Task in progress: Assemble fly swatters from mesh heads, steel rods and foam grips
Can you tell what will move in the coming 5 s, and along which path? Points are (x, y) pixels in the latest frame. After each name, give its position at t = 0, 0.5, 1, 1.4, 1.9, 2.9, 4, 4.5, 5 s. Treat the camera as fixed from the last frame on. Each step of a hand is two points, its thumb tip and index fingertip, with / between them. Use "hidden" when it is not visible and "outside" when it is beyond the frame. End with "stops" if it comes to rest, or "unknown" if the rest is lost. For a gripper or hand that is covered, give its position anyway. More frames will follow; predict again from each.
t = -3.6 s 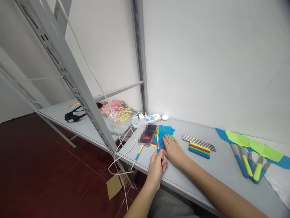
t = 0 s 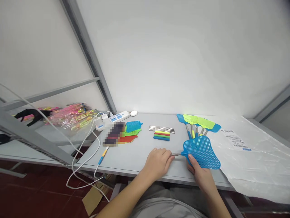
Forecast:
blue mesh swatter head: (203, 152) (201, 152) (200, 151) (200, 151) (238, 154) outside outside hidden hidden
steel rod with blue grip: (169, 155) (169, 155) (170, 155) (167, 160) (174, 159) (195, 168) (217, 175) (231, 175) (216, 171)
left hand: (172, 157)/(171, 158) (172, 157)/(169, 158) (172, 157)/(171, 156) (176, 159)/(177, 156) (172, 162)/(169, 164) (167, 166)/(164, 165) (195, 160)/(184, 162) (174, 145)/(165, 152) (138, 136)/(137, 145)

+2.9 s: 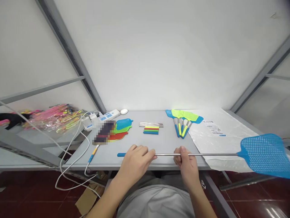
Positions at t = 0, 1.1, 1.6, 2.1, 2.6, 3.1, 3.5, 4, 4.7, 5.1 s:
blue mesh swatter head: (266, 156) (283, 184) hidden hidden hidden (269, 166) (277, 163) (248, 157) (267, 161) (224, 154)
steel rod with blue grip: (177, 154) (193, 157) (202, 155) (190, 154) (186, 149) (182, 148) (171, 148) (136, 145) (165, 154) (153, 148)
left hand: (153, 156)/(151, 156) (176, 147)/(167, 151) (158, 137)/(151, 144) (125, 132)/(125, 141) (120, 140)/(129, 139) (148, 142)/(156, 143) (130, 140)/(136, 142) (96, 139)/(102, 140) (92, 145)/(103, 149) (124, 143)/(131, 148)
right hand: (183, 146)/(183, 160) (180, 146)/(184, 162) (193, 146)/(199, 163) (201, 147)/(209, 166) (204, 146)/(210, 165) (191, 142)/(195, 158) (194, 143)/(197, 158) (214, 141)/(214, 158) (239, 154)/(228, 153) (201, 146)/(190, 146)

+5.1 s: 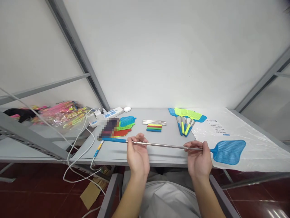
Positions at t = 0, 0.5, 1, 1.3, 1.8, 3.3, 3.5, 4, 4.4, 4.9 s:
blue mesh swatter head: (229, 152) (231, 149) (220, 142) (216, 142) (191, 148) (199, 115) (191, 104) (192, 105) (191, 109) (190, 109)
steel rod with blue grip: (156, 145) (158, 145) (144, 145) (141, 145) (149, 148) (181, 134) (180, 118) (186, 117) (188, 117) (189, 118)
left hand: (129, 139)/(135, 144) (113, 139)/(114, 141) (98, 142)/(98, 144) (96, 145)/(101, 146) (131, 144)/(139, 149) (178, 143)/(178, 145) (178, 127)/(176, 131) (185, 121)/(183, 119) (184, 123)/(183, 117) (186, 123)/(185, 120)
right hand: (204, 144)/(194, 144) (220, 142)/(204, 133) (220, 145)/(217, 139) (213, 142)/(211, 134) (191, 146)/(184, 140) (182, 139)/(180, 134) (182, 139)/(181, 134) (188, 138)/(186, 136) (188, 139)/(185, 137) (188, 140)/(186, 138)

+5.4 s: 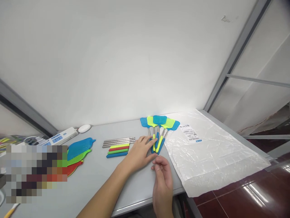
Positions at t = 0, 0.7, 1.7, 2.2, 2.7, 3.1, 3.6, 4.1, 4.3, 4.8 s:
left hand: (155, 154)/(159, 140) (157, 155)/(159, 144) (157, 148)/(162, 144) (161, 149)/(163, 140) (155, 143)/(156, 137) (155, 145)/(154, 146) (153, 143)/(153, 145) (130, 155)/(132, 156) (106, 162)/(110, 163) (100, 173)/(104, 163)
right hand: (158, 166)/(156, 161) (158, 166)/(156, 162) (157, 167)/(154, 165) (157, 167)/(154, 166) (156, 167)/(153, 167) (155, 168)/(153, 169) (153, 169)/(150, 170) (153, 171)/(153, 166) (153, 172)/(153, 167) (121, 156)/(124, 153)

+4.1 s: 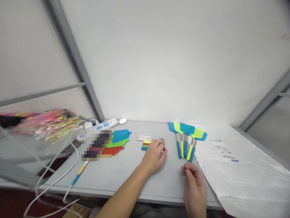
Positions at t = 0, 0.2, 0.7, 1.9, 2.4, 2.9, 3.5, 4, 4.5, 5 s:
blue foam grip: (144, 149) (144, 149) (144, 149) (151, 159) (153, 169) (151, 172) (165, 182) (155, 177) (149, 181) (151, 181)
steel rod: hidden (152, 138) (152, 138) (155, 127) (176, 176) (174, 180) (178, 187) (170, 178) (163, 186) (160, 183)
left hand: (165, 150)/(167, 152) (146, 150)/(148, 152) (140, 157)/(143, 150) (144, 160)/(145, 161) (147, 165)/(148, 173) (147, 165)/(146, 173) (161, 174)/(165, 178) (153, 156)/(157, 165) (145, 152)/(152, 165) (150, 160)/(152, 175)
right hand: (188, 170)/(186, 166) (187, 171)/(186, 167) (159, 148)/(159, 147) (159, 131)/(160, 131) (179, 180)/(177, 176) (181, 187)/(177, 182) (177, 189)/(176, 186) (173, 182)/(173, 179) (168, 187)/(169, 191) (160, 184)/(161, 186)

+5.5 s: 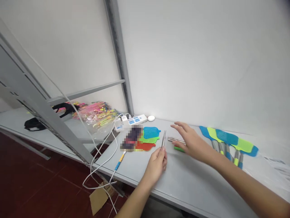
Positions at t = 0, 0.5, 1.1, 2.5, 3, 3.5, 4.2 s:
blue foam grip: (161, 157) (158, 166) (160, 168) (181, 166) (182, 164) (182, 165) (183, 168)
steel rod: (164, 142) (155, 148) (156, 148) (199, 165) (198, 167) (198, 166) (198, 170)
blue mesh swatter head: (151, 132) (152, 133) (152, 134) (255, 172) (243, 175) (245, 176) (243, 176)
left hand: (167, 149)/(168, 160) (157, 148)/(162, 155) (159, 148)/(162, 154) (195, 167)/(194, 169) (192, 168)/(192, 166) (191, 169)/(191, 166) (192, 170)/(193, 170)
right hand: (174, 141)/(170, 129) (154, 136)/(151, 126) (152, 133)/(155, 129) (228, 163)/(223, 167) (229, 171)/(233, 184) (229, 171)/(233, 184) (224, 173)/(230, 189)

